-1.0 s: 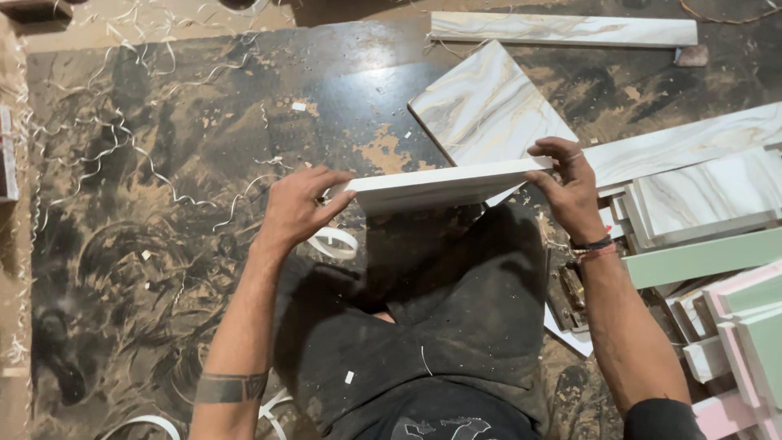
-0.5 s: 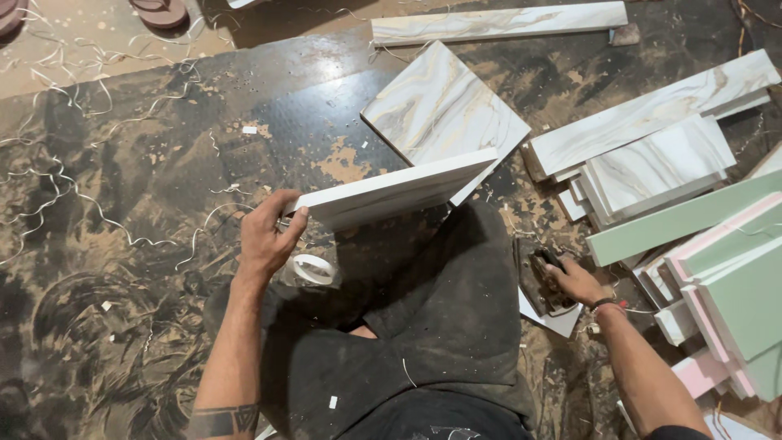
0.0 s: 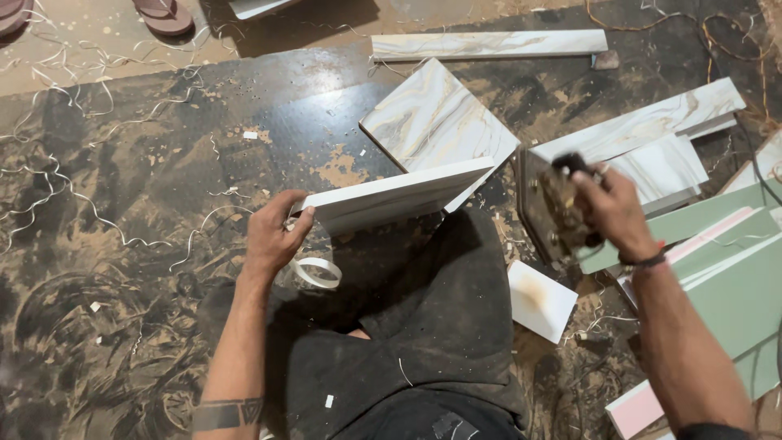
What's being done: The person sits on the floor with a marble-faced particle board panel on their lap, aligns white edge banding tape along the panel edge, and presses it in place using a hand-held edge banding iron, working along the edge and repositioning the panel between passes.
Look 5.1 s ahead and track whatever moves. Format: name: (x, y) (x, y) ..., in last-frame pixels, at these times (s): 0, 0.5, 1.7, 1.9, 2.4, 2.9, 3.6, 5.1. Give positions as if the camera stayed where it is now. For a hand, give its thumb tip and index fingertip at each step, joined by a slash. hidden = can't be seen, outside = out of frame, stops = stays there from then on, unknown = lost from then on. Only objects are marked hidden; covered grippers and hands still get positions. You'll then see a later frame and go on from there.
marble-faced panel with white edge banding: (393, 200) (392, 198) (392, 199) (390, 200) (407, 209) (410, 201) (411, 199) (408, 192)
metal iron with black handle: (557, 208) (509, 153) (522, 143) (511, 149) (341, 187) (320, 189) (319, 190) (305, 192)
right hand: (579, 177)/(576, 182) (514, 110)/(522, 113) (526, 101)/(539, 103) (513, 103)/(527, 100) (321, 143)/(343, 136) (305, 148)/(330, 141) (305, 140)/(331, 132) (286, 157)/(305, 147)

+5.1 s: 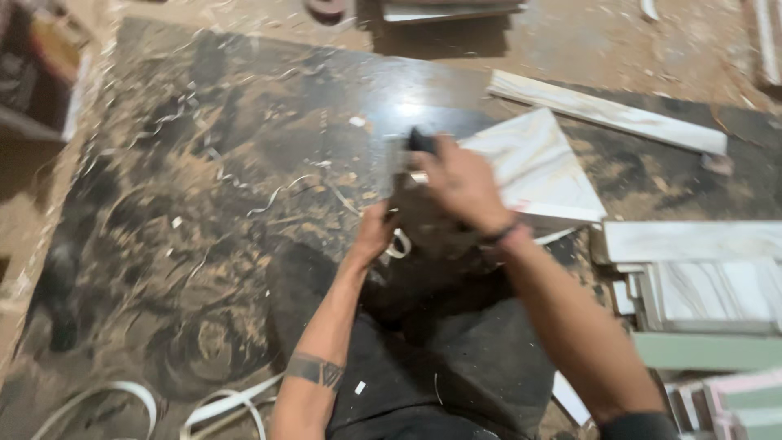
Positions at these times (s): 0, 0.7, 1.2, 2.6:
metal iron with black handle: (425, 189) (625, 218) (464, 203) (411, 199)
right hand: (418, 153)/(432, 150) (638, 181)/(655, 177) (459, 174)/(472, 160) (395, 168)/(411, 154)

